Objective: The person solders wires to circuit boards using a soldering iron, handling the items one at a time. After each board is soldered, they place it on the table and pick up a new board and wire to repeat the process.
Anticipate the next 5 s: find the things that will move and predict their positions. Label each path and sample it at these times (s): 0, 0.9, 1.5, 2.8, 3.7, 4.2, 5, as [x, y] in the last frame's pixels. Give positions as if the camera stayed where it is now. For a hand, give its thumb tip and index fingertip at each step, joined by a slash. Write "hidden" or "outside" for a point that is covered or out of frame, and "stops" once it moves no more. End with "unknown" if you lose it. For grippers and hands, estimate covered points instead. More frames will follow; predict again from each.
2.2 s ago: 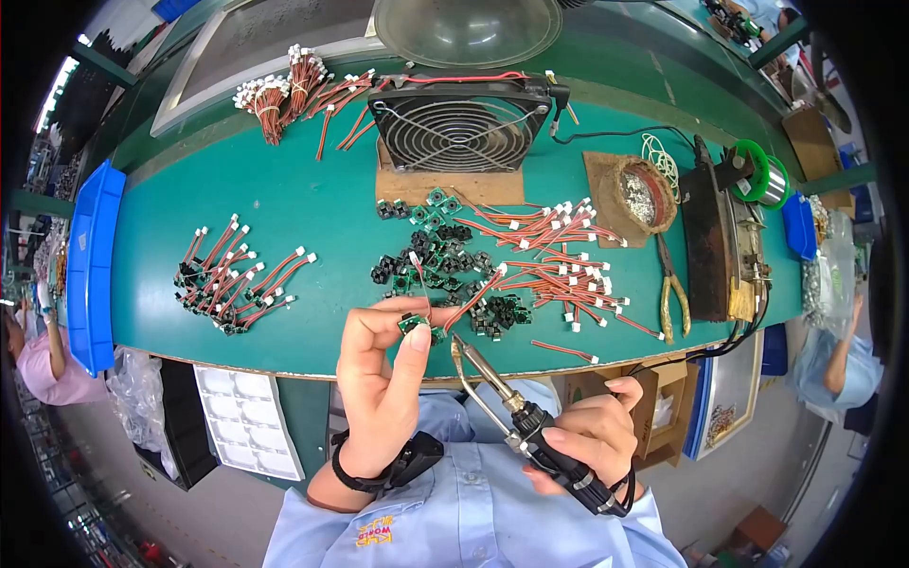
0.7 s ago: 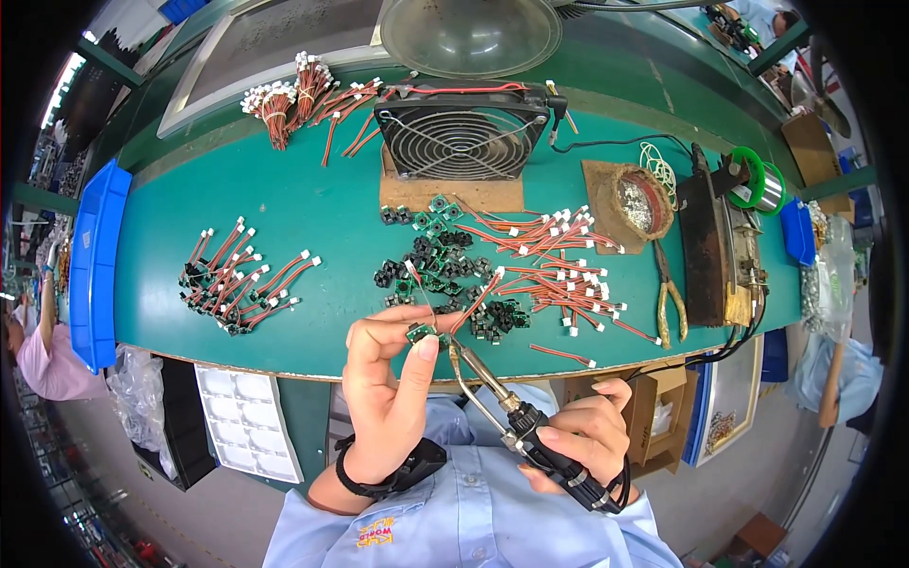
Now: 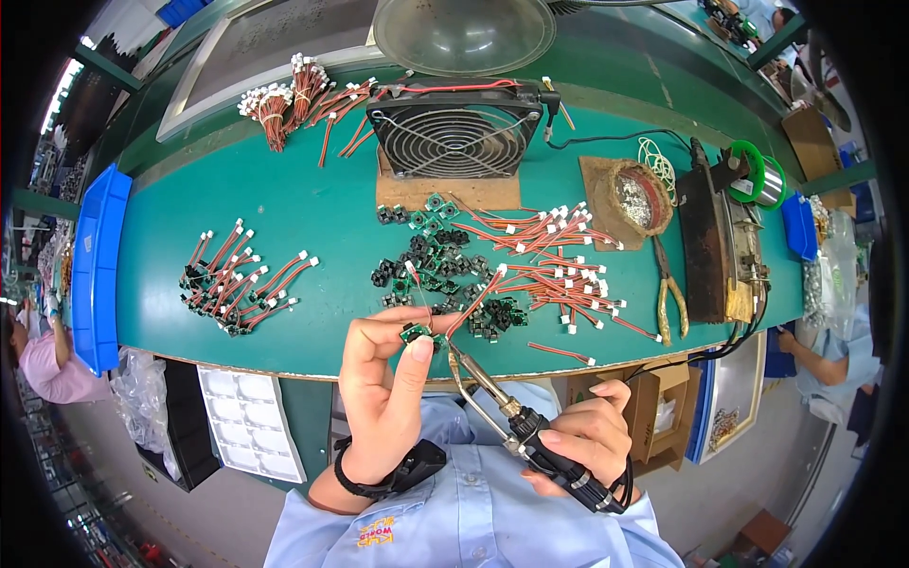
black soldering iron with solder feed tube: [533, 430] [618, 388] [585, 341] [585, 328] [545, 329] stops
green circuit board with two red leads: [419, 335] [416, 343] [293, 318] [248, 318] stops
small green circuit board: hidden hidden hidden [390, 327] [474, 394] stops
red wire with white connector: [562, 352] [562, 352] [551, 347] [553, 373] [521, 403] [521, 400] [505, 399]
left hand: [425, 341]/[415, 333] [408, 344]/[409, 345] [280, 317]/[282, 318] [393, 348]/[390, 324] [450, 381]/[488, 376] [446, 378]/[486, 370] [449, 381]/[487, 367]
right hand: [521, 465]/[537, 434] [582, 437]/[624, 398] [564, 366]/[564, 350] [538, 371]/[573, 355] [498, 403]/[537, 378] [500, 400]/[524, 384] [505, 399]/[528, 379]

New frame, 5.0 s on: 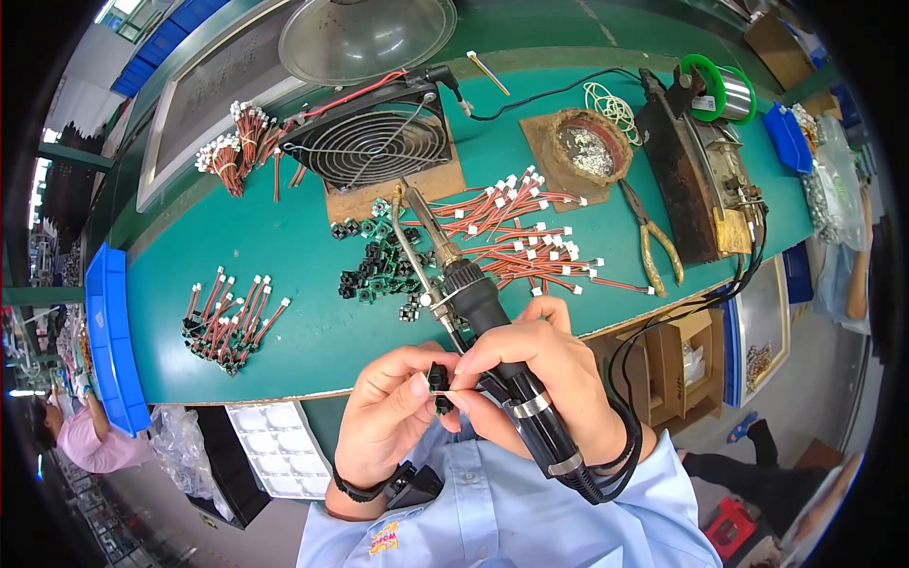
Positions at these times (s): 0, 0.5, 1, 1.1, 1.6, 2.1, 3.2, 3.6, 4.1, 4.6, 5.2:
black soldering iron with solder feed tube: [480, 310] [480, 303] [478, 303] [479, 303] [477, 305] [543, 286] [512, 413] [515, 413] [517, 418] [519, 420] [569, 391]
small green circuit board: [440, 388] [441, 385] [441, 383] [441, 383] [442, 389] [440, 380] [396, 345] [395, 346] [395, 348] [399, 352] [400, 358]
red wire with white connector: [457, 392] [455, 387] [455, 386] [456, 386] [457, 388] [479, 345] [424, 302] [425, 302] [426, 301] [431, 303] [432, 310]
left hand: [410, 380]/[451, 360] [412, 377]/[453, 357] [412, 376]/[450, 356] [414, 376]/[451, 356] [423, 386]/[442, 366] [424, 379]/[423, 375] [394, 348]/[389, 349] unknown
right hand: [464, 390]/[467, 369] [466, 389]/[466, 361] [464, 387]/[465, 357] [466, 389]/[467, 356] [466, 386]/[466, 360] [489, 372]/[505, 334] [514, 447]/[505, 425] [515, 445]/[507, 423] [510, 460]/[514, 424] [516, 455]/[512, 427] [555, 430]/[574, 383]

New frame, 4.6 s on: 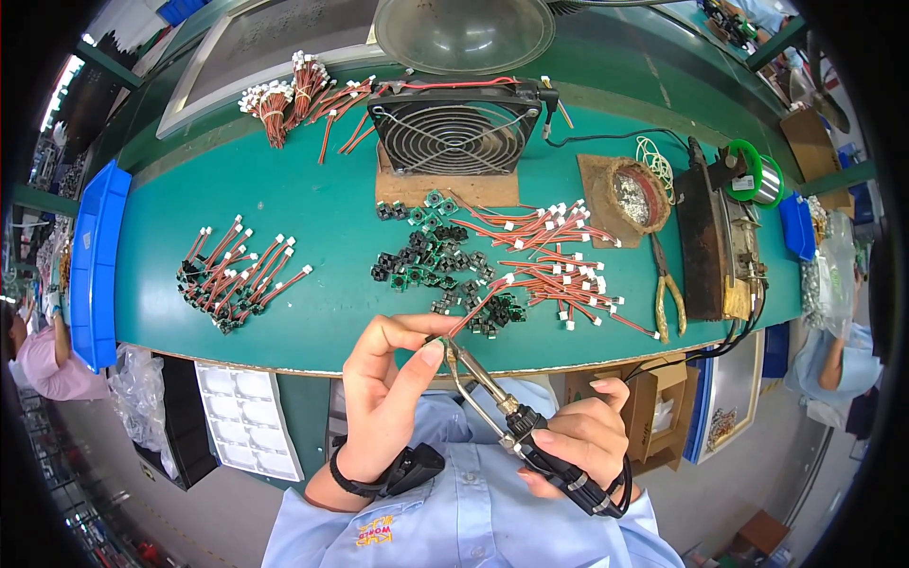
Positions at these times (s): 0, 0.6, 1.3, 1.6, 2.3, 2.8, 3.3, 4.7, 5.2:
black soldering iron with solder feed tube: [531, 430] [583, 410] [629, 318] [588, 277] [696, 278] [577, 332] [517, 318] [502, 319] [503, 316]
small green circuit board: [436, 345] [437, 351] [389, 364] [382, 367] [421, 342] [454, 359] [438, 374] stops
red wire with white connector: [479, 304] [481, 311] [445, 328] [432, 330] [463, 303] [505, 340] [470, 363] [456, 371] [458, 371]
red wire with white connector: hidden hidden hidden hidden [633, 300] [533, 387] [499, 397] stops
left hand: [434, 349]/[426, 348] [423, 348]/[418, 351] [368, 363]/[370, 361] [360, 363]/[360, 357] [409, 345]/[410, 325] [451, 368]/[446, 334] [417, 368]/[435, 341] [421, 368]/[446, 350] [422, 370]/[445, 351]
right hand: [519, 464]/[529, 435] [562, 444]/[592, 402] [593, 339]/[609, 324] [576, 310]/[577, 288] [636, 293]/[687, 280] [523, 390]/[572, 362] [472, 403]/[508, 359] [466, 406]/[498, 355] [468, 407]/[500, 351]

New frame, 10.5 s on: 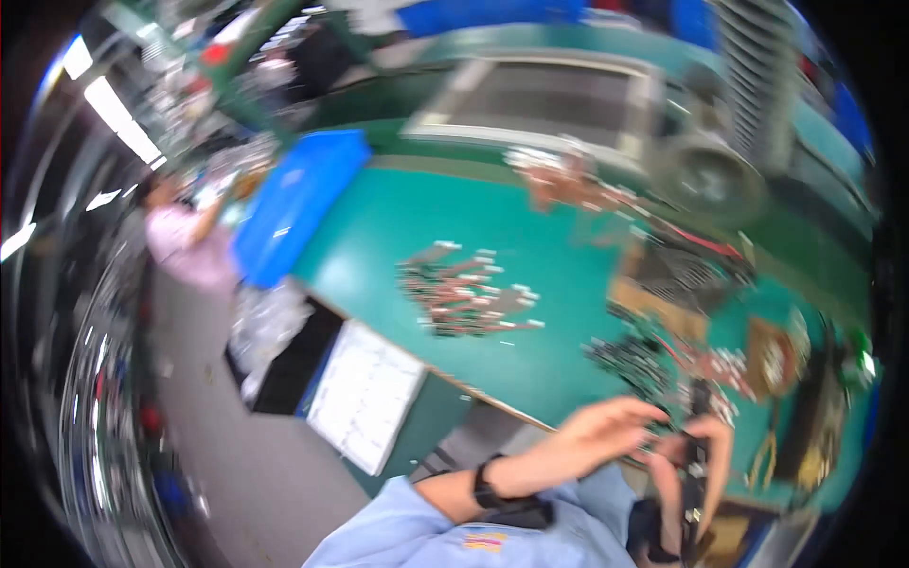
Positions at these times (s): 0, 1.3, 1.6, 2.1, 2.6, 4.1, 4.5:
black soldering iron with solder feed tube: [696, 443] [703, 431] [729, 418] [718, 423] [722, 422] hidden hidden
small green circuit board: [662, 422] [619, 423] [614, 423] [607, 425] [602, 424] [518, 358] [518, 357]
red wire with white connector: hidden [643, 421] [649, 412] [642, 415] [639, 415] [549, 350] [551, 351]
red wire with white connector: hidden [641, 452] [656, 450] [649, 453] [647, 453] [559, 386] [555, 389]
left hand: [634, 433]/[651, 418] [615, 426]/[625, 421] [613, 414]/[616, 417] [606, 416]/[605, 418] [594, 422]/[606, 417] [508, 341]/[518, 359] [509, 341]/[517, 361]
right hand: [645, 456]/[682, 427] [659, 456]/[702, 433] [673, 458]/[716, 435] [663, 469]/[707, 439] [667, 471]/[711, 438] [751, 454]/[757, 456] [747, 450]/[757, 451]

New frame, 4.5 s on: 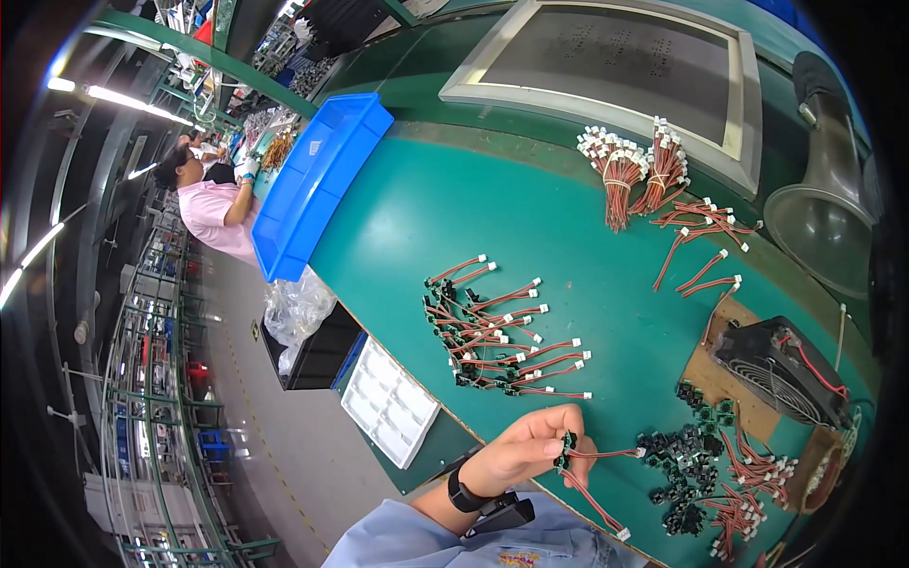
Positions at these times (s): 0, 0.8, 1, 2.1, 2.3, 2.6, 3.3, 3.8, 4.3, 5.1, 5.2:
small green circuit board: [565, 453] [599, 458] [621, 495] [630, 523] [630, 522] [629, 524] [628, 525] [628, 525] [628, 528] [624, 542] [628, 543]
red wire with white connector: [606, 454] [626, 452] [643, 486] [650, 502] [650, 501] [650, 503] [649, 504] [649, 504] [650, 505] [649, 529] [650, 528]
red wire with white connector: [595, 504] [640, 485] [665, 511] [673, 527] [673, 526] [673, 528] [671, 530] [674, 530] [676, 532] [661, 559] [660, 559]
left hand: [558, 437]/[564, 450] [592, 450]/[607, 450] [616, 490]/[620, 492] [623, 527]/[622, 520] [622, 526]/[622, 519] [621, 528]/[622, 521] [622, 530]/[621, 522] [624, 530]/[616, 525] [624, 532]/[616, 528] [623, 540]/[619, 538] [624, 542]/[620, 540]

